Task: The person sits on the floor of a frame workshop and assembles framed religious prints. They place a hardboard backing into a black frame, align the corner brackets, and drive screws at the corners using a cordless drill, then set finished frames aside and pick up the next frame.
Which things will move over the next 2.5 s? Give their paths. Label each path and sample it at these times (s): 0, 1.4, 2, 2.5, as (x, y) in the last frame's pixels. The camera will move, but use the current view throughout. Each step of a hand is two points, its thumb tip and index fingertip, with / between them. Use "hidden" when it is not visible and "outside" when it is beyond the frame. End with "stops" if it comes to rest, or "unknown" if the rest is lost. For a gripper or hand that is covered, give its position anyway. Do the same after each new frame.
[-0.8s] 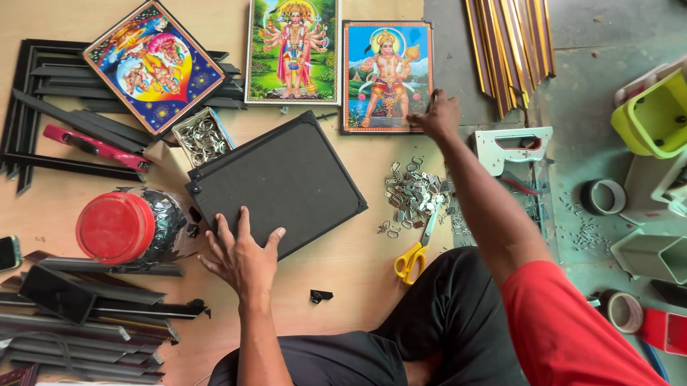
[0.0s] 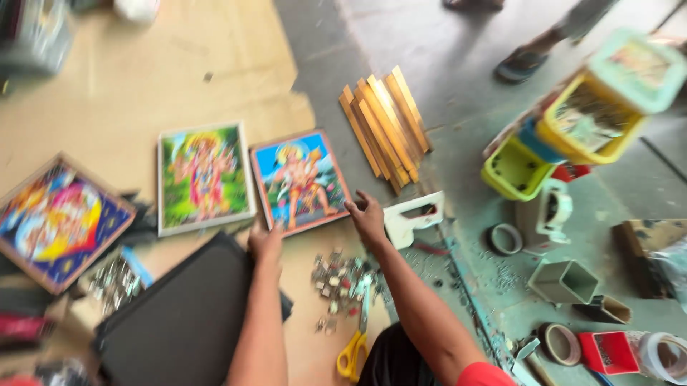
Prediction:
framed Hanuman print with blue background and black backing: (302, 182) outside outside outside
small black corner bracket: hidden hidden (429, 278) (391, 329)
left hand: (279, 225)/(265, 223) (394, 382)/(368, 328) outside/(378, 322) (393, 356)/(382, 324)
right hand: (345, 201)/(357, 189) (416, 361)/(424, 328) (427, 279)/(428, 276) (392, 335)/(405, 335)

